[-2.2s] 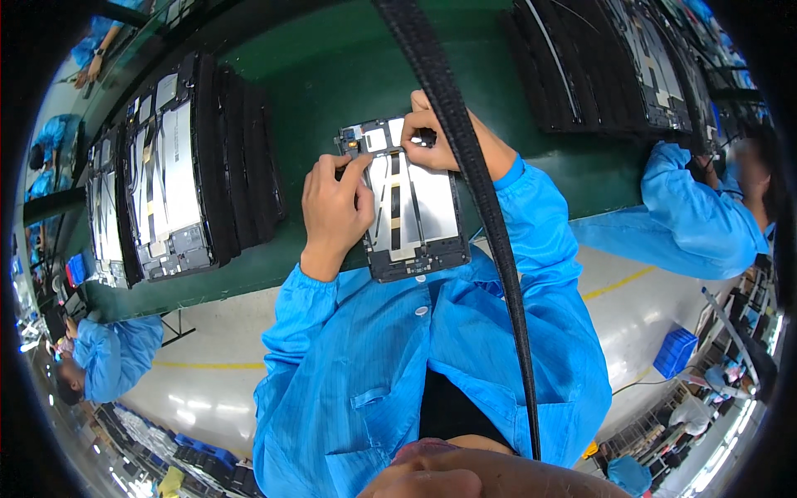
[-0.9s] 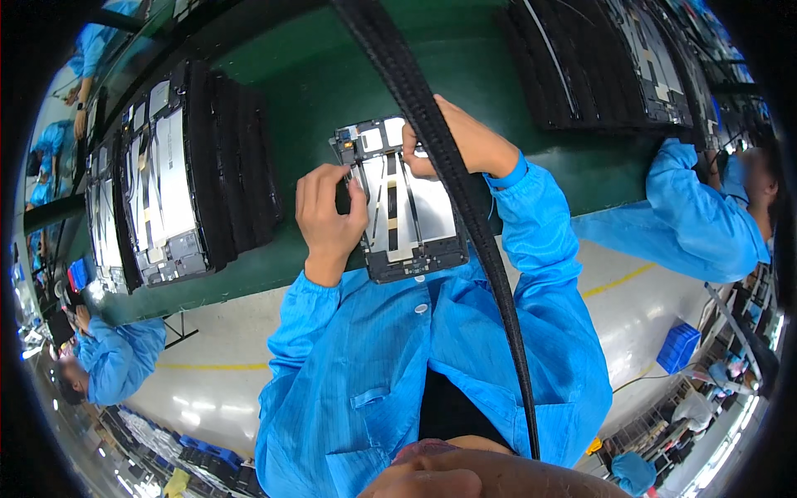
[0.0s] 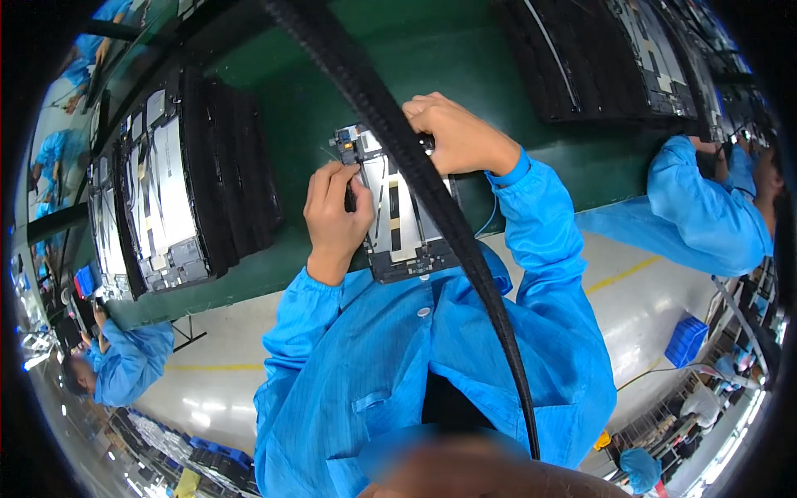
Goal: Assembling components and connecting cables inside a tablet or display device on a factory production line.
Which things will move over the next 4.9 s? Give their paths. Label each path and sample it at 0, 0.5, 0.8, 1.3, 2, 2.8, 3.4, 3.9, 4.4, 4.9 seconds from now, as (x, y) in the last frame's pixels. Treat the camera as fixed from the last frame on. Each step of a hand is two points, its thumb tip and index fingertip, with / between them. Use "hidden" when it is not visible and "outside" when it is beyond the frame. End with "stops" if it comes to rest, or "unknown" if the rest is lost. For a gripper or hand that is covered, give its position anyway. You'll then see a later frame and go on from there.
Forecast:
left hand: (355, 183)/(354, 168) (357, 186)/(370, 168) (380, 188)/(397, 168) (406, 199)/(397, 191) (399, 199)/(412, 180) (416, 181)/(420, 154) (416, 182)/(419, 155) (420, 184)/(422, 151) (420, 180)/(420, 143) (413, 176)/(421, 150)
right hand: (411, 158)/(416, 152) (414, 154)/(418, 146) (427, 143)/(429, 137) (445, 146)/(451, 141) (446, 153)/(452, 144) (444, 153)/(448, 144) (438, 159)/(446, 145) (436, 144)/(438, 137) (418, 131)/(419, 124) (409, 129)/(414, 124)

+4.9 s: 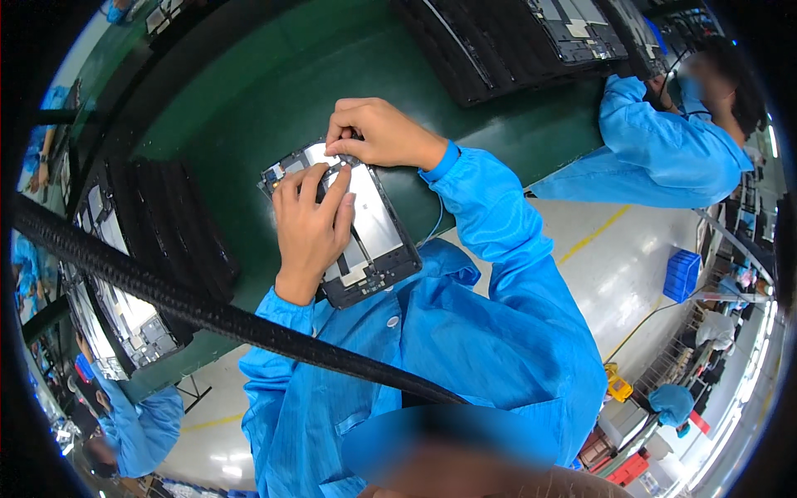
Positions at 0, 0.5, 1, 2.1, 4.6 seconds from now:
left hand: (345, 197)/(346, 170) (344, 192)/(347, 169) (342, 188)/(346, 170) (278, 181)/(260, 168) (313, 272)/(318, 258)
right hand: (330, 152)/(335, 145) (329, 149)/(333, 142) (328, 150)/(333, 144) (295, 174)/(286, 173) (292, 207)/(293, 208)

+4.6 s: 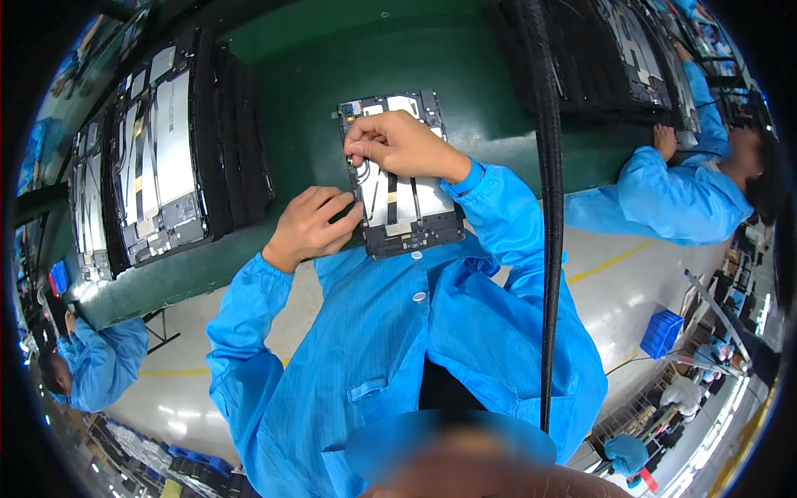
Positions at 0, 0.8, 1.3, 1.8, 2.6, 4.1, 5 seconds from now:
left hand: (346, 223)/(360, 208) (342, 208)/(353, 188) (341, 206)/(352, 184) (341, 201)/(352, 184) (342, 184)/(350, 166) (350, 157)/(347, 141) (347, 157)/(350, 139)
right hand: (352, 150)/(350, 154) (350, 153)/(351, 153) (349, 156)/(351, 157) (347, 156)/(347, 153) (348, 145)/(342, 137) (353, 124)/(346, 108) (365, 128)/(346, 86)

